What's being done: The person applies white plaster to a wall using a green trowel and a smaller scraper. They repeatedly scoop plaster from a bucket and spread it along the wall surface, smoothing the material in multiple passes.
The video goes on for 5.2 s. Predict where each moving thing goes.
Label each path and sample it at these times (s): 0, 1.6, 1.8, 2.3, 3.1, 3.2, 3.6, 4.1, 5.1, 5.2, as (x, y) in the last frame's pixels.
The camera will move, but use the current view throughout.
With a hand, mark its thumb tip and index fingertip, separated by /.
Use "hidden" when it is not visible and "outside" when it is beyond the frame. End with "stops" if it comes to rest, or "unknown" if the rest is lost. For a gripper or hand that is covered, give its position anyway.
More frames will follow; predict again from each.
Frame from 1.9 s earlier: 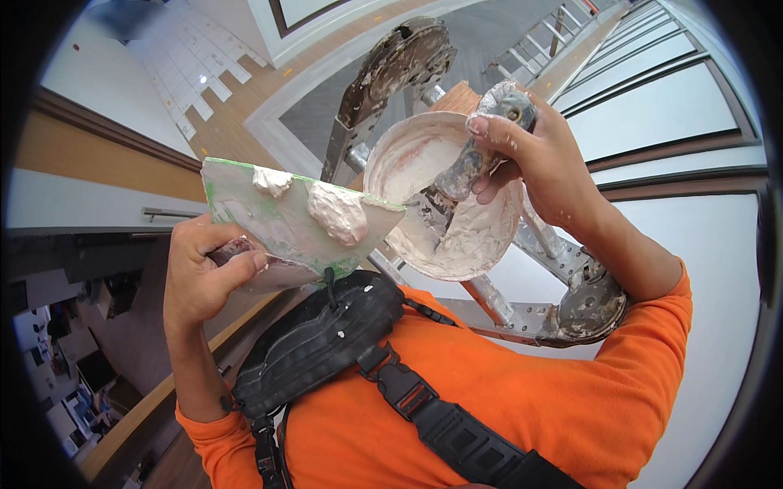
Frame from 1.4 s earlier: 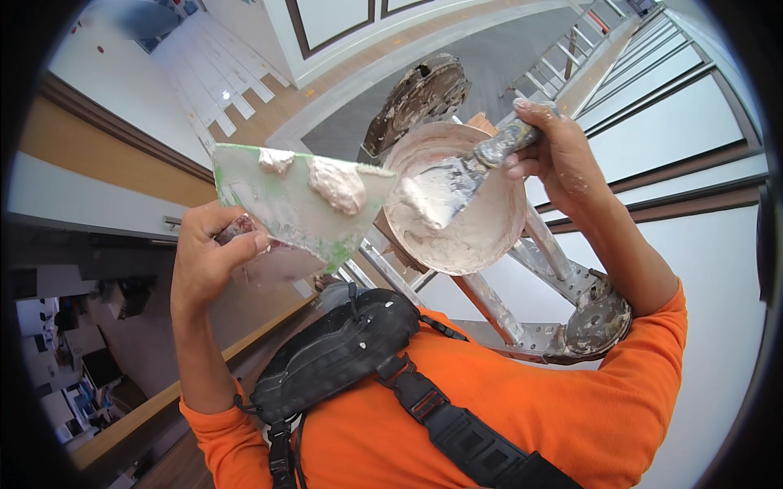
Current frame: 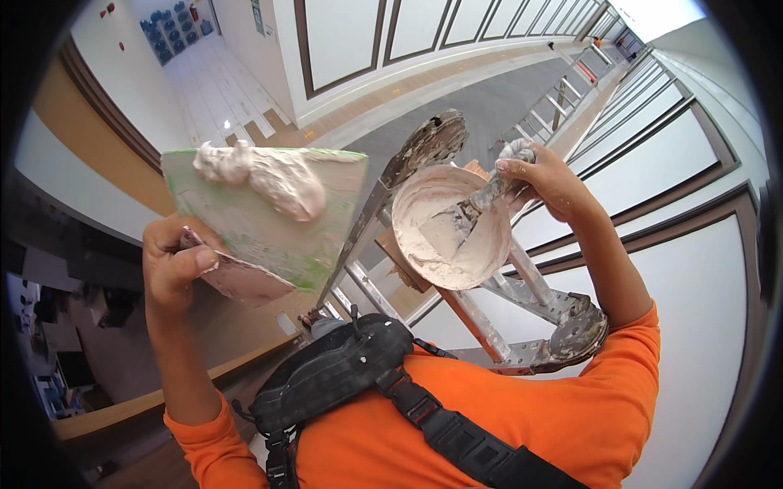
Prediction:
green plastic trowel: (263, 210) (50, 373) hidden (139, 474) (76, 394) (115, 433) (164, 468) hidden hidden hidden
small red plaster-covered scraper: (242, 278) outside outside outside outside outside outside outside outside outside
right hand: (503, 161)/(506, 166) (47, 286)/(43, 313) (58, 313)/(44, 310) (147, 435)/(131, 472) (82, 331)/(53, 364) (102, 362)/(85, 418) (145, 421)/(149, 460) unknown

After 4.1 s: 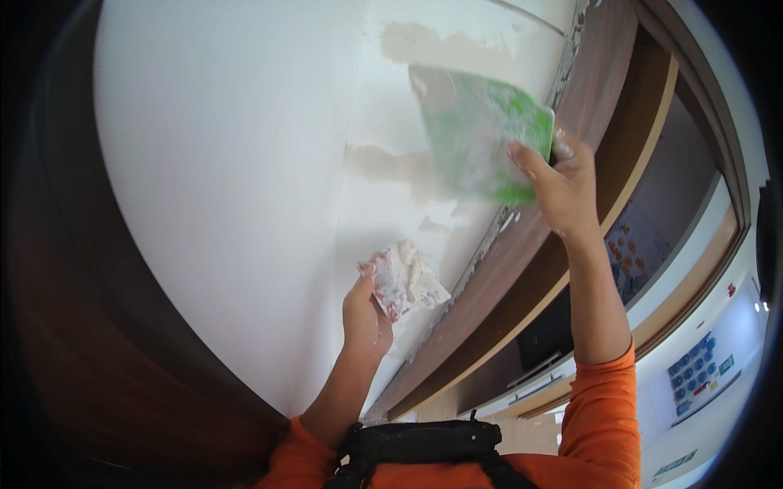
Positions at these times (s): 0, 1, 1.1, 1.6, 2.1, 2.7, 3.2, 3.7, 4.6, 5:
green plastic trowel: (481, 134) (408, 37) (408, 40) (400, 56) (425, 43) (457, 229) (456, 290) (465, 347) (483, 314) (455, 327)
small red plaster-covered scraper: (404, 281) (407, 279) (405, 277) (403, 278) (401, 274) (388, 273) (397, 282) (412, 313) (421, 306) (406, 291)
left hand: (370, 267)/(388, 257) (373, 267)/(391, 258) (372, 268)/(390, 259) (371, 267)/(389, 257) (370, 267)/(388, 256) (356, 264)/(375, 255) (378, 267)/(391, 265) (400, 298)/(408, 300) (399, 290)/(413, 287) (389, 284)/(404, 279)
right hand: (509, 152)/(503, 132) (426, 5)/(433, 18) (428, 11)/(433, 23) (412, 37)/(417, 33) (414, 56)/(413, 51) (469, 231)/(459, 218) (473, 302)/(464, 287) (475, 332)/(472, 329) (499, 316)/(495, 301) (469, 323)/(465, 313)

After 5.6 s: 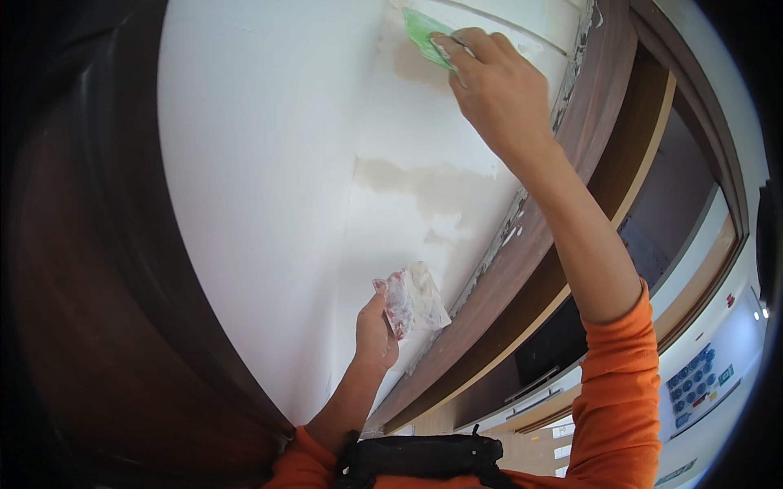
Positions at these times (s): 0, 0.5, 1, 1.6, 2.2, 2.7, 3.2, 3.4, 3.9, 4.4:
green plastic trowel: (431, 37) (408, 60) (434, 25) (392, 48) (386, 9) (417, 42) (459, 40) (435, 18) (394, 43) (413, 29)
right hand: (462, 70)/(448, 43) (430, 82)/(408, 61) (425, 65)/(404, 43) (426, 62)/(411, 47) (388, 34)/(396, 29) (444, 30)/(450, 27) (471, 39)/(480, 27) (455, 35)/(471, 27) (412, 31)/(416, 35) (417, 65)/(412, 50)

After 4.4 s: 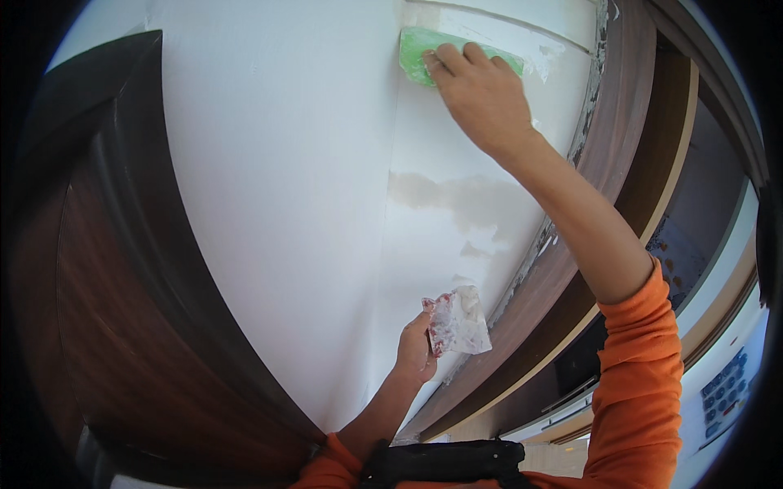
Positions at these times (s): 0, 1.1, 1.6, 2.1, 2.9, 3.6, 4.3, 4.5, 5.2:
green plastic trowel: (447, 49) (418, 25) (427, 12) (436, 58) (447, 61) (411, 83) (500, 319) (486, 338) (456, 94)
small red plaster-covered scraper: (458, 322) (459, 323) (459, 323) (456, 322) (457, 322) (456, 322) (447, 314) (436, 306) (452, 314)
left hand: (431, 308)/(449, 301) (434, 308)/(453, 301) (433, 307)/(452, 302) (429, 306)/(447, 301) (431, 307)/(449, 302) (429, 307)/(449, 302) (422, 306)/(435, 295) (425, 305)/(432, 294) (423, 304)/(440, 292)
right hand: (454, 86)/(448, 70) (459, 50)/(443, 41) (454, 28)/(447, 21) (451, 41)/(449, 44) (444, 41)/(456, 44) (439, 109)/(437, 106) (520, 332)/(509, 317) (499, 349)/(494, 338) (492, 122)/(479, 98)

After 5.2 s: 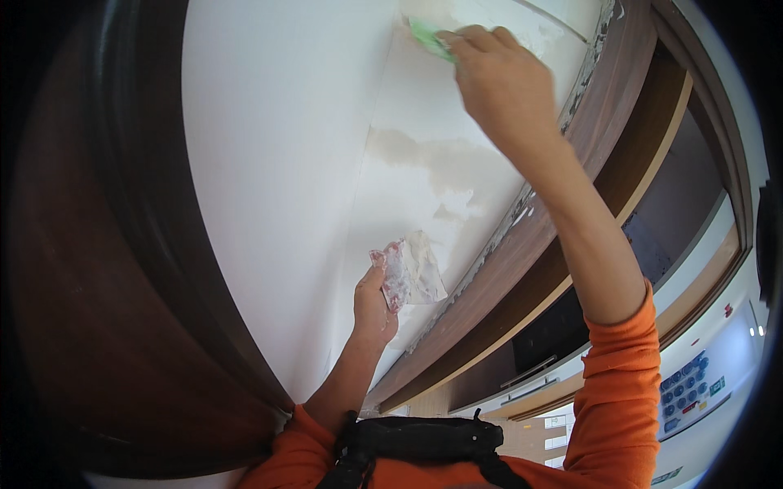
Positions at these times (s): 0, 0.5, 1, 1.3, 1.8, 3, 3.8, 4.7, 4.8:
green plastic trowel: (431, 39) (413, 27) (502, 68) (503, 79) (504, 44) (402, 90) (417, 18) (409, 144) (440, 127)
right hand: (465, 70)/(454, 45) (443, 56)/(429, 43) (504, 112)/(509, 74) (472, 102)/(497, 76) (480, 78)/(499, 47) (427, 116)/(406, 86) (461, 42)/(436, 21) (408, 172)/(399, 150) (466, 161)/(456, 134)

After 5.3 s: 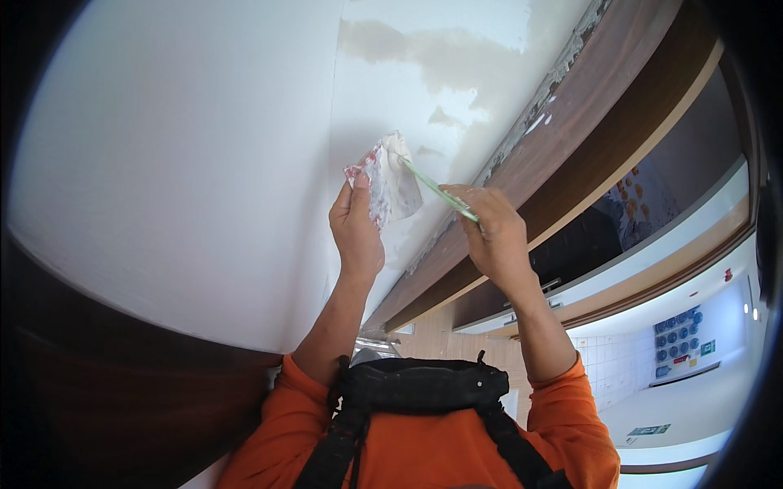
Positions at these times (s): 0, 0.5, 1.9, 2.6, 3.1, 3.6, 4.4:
green plastic trowel: (442, 192) (465, 189) (376, 18) (339, 89) outside outside hidden
small red plaster-covered scraper: (385, 182) (385, 195) (402, 196) (385, 220) (387, 216) (398, 204) (396, 206)
left hand: (359, 178)/(375, 167) (358, 176)/(383, 168) (370, 180)/(391, 172) (371, 188)/(389, 180) stops
right hand: (469, 213)/(452, 192) (488, 178)/(481, 169) (397, 52)/(369, 20) (362, 115)/(357, 92) (314, 7)/outside unknown

